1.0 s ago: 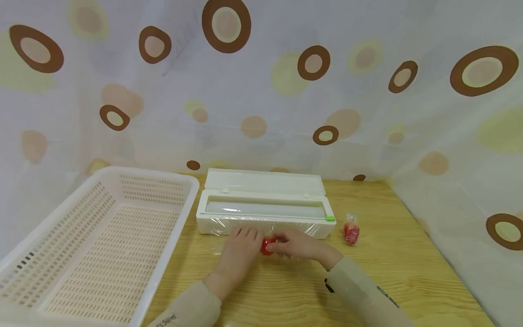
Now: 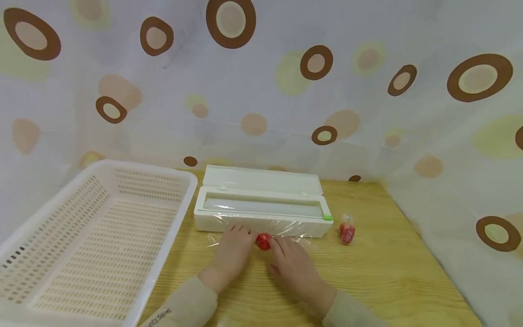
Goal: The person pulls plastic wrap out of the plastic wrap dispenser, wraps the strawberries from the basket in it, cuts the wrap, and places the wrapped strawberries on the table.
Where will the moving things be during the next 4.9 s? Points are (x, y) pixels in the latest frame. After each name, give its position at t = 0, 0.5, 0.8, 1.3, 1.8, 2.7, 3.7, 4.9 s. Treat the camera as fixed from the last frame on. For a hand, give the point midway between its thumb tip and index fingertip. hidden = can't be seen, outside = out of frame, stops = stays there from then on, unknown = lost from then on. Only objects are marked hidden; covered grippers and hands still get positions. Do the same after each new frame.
left hand: (258, 236) (256, 234) (255, 233) (256, 235) (257, 235) (257, 234) (294, 216) (333, 217)
right hand: (277, 244) (289, 235) (297, 237) (299, 245) (325, 229) (323, 229) (324, 231) (329, 234)

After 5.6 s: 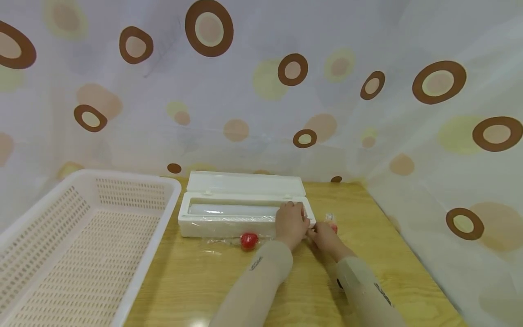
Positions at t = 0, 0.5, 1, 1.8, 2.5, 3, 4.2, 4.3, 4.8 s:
red strawberry: (249, 241) (249, 241) (249, 241) (249, 241) (249, 241) (249, 241) (249, 241) (252, 246) (258, 250)
sheet of clear plastic wrap: (251, 237) (251, 237) (251, 237) (251, 237) (251, 237) (251, 237) (257, 246) (258, 247) (264, 253)
left hand: (308, 216) (279, 213) (257, 211) (212, 201) (201, 204) (196, 205) unknown
right hand: (311, 231) (305, 229) (305, 230) (306, 230) (305, 230) (305, 231) (305, 233) (305, 232) (315, 256)

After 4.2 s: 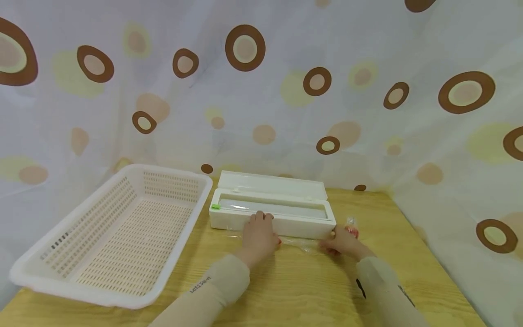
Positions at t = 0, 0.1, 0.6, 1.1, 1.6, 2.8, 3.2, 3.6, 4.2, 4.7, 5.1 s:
red strawberry: (274, 241) (274, 241) (279, 247) (279, 248) (279, 247) (278, 236) (271, 223) (275, 228) (283, 234) (277, 232) (277, 230)
sheet of clear plastic wrap: (278, 241) (279, 242) (285, 249) (274, 250) (280, 252) (284, 252) (277, 235) (278, 234) (284, 234) (277, 230) (277, 228)
right hand: (325, 235) (325, 234) (334, 256) (286, 259) (291, 249) (289, 242) (285, 250) (286, 240) (292, 231) (286, 226) (283, 228)

